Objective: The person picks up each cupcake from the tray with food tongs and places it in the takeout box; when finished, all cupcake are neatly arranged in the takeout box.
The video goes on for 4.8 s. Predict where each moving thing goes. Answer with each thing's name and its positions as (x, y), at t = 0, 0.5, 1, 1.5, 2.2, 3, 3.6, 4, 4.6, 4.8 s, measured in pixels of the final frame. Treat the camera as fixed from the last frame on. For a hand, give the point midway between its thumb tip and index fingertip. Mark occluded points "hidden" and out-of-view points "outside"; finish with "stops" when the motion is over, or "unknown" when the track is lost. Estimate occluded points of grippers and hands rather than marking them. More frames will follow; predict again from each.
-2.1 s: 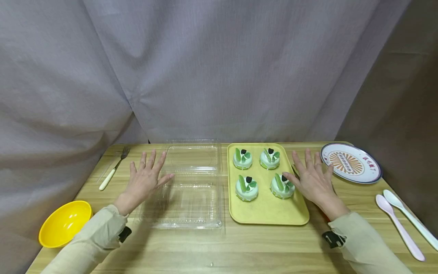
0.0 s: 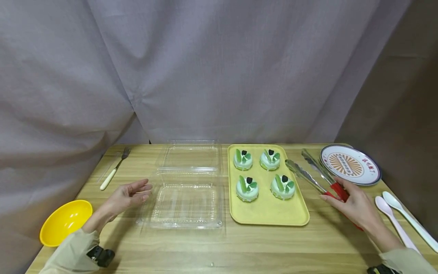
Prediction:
metal tongs with red handles: (328, 188) (327, 195) (323, 196) (321, 196) (323, 193) (227, 197) (198, 204) (195, 206) stops
green cupcake with fruit topping: (283, 187) (283, 187) (283, 187) (283, 187) (284, 179) (188, 190) (164, 204) (161, 206) stops
right hand: (333, 186) (332, 195) (331, 196) (329, 197) (330, 194) (236, 198) (205, 204) (201, 207) stops

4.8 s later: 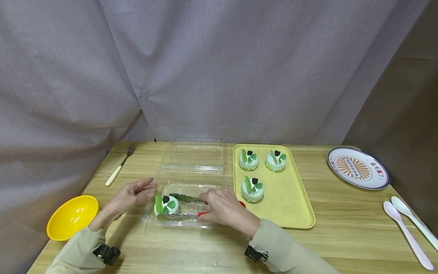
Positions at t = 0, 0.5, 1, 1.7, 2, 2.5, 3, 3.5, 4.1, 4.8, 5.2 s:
metal tongs with red handles: (200, 208) (200, 207) (220, 197) (296, 196) (292, 197) (289, 197) (289, 195) (257, 184) (219, 182) (215, 182) (214, 182)
green cupcake with fruit topping: (252, 190) (252, 190) (252, 190) (252, 190) (252, 190) (252, 190) (252, 185) (219, 174) (182, 183) stops
right hand: (206, 209) (206, 209) (226, 196) (302, 197) (299, 198) (296, 198) (296, 196) (264, 185) (225, 182) (220, 183) (220, 183)

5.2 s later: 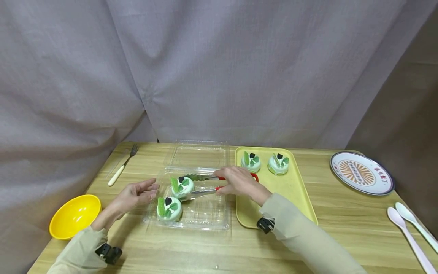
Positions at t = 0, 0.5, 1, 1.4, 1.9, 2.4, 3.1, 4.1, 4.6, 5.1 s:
metal tongs with red handles: (216, 183) (217, 184) (217, 184) (217, 184) (219, 185) (220, 185) (239, 176) (319, 174) (315, 172) (314, 173)
right hand: (222, 185) (223, 185) (222, 185) (222, 185) (225, 185) (226, 185) (248, 175) (325, 175) (321, 174) (320, 175)

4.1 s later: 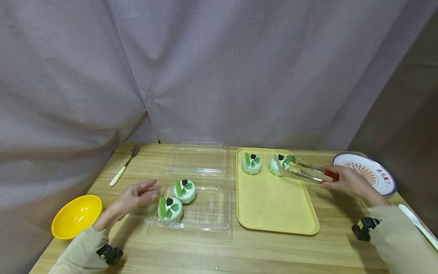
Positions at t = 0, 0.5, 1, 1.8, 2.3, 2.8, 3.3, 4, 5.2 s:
metal tongs with red handles: (320, 175) (316, 173) (315, 175) (255, 188) (239, 192) (238, 195) (239, 199) (240, 196) (242, 200)
green cupcake with fruit topping: (279, 165) (279, 166) (278, 166) (212, 192) (199, 204) (200, 208) (202, 210) stops
right hand: (326, 176) (322, 176) (321, 176) (262, 188) (245, 193) (244, 197) (245, 200) (247, 199) (254, 206)

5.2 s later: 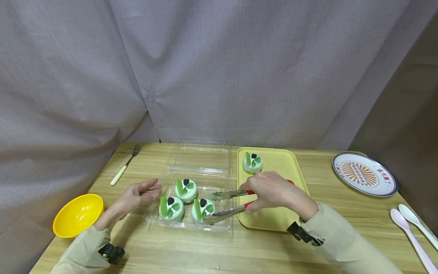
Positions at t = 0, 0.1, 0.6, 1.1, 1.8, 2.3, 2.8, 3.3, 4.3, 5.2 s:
metal tongs with red handles: (244, 199) (244, 199) (249, 197) (295, 164) (284, 168) (283, 169) (257, 173) (250, 176) (246, 177) (244, 180)
green cupcake with fruit topping: (252, 163) (252, 163) (252, 163) (252, 163) (252, 163) (253, 162) (220, 176) (214, 185) (210, 187) (212, 188)
right hand: (256, 206) (256, 205) (257, 199) (301, 164) (291, 170) (290, 170) (265, 173) (256, 177) (253, 180) (251, 184)

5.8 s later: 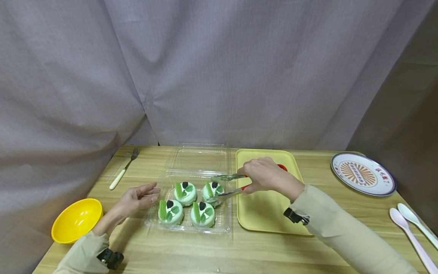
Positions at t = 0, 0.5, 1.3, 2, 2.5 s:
metal tongs with red handles: (243, 182) (246, 182) (245, 188) (248, 188) (286, 168)
right hand: (251, 187) (255, 188) (253, 194) (257, 193) (286, 169)

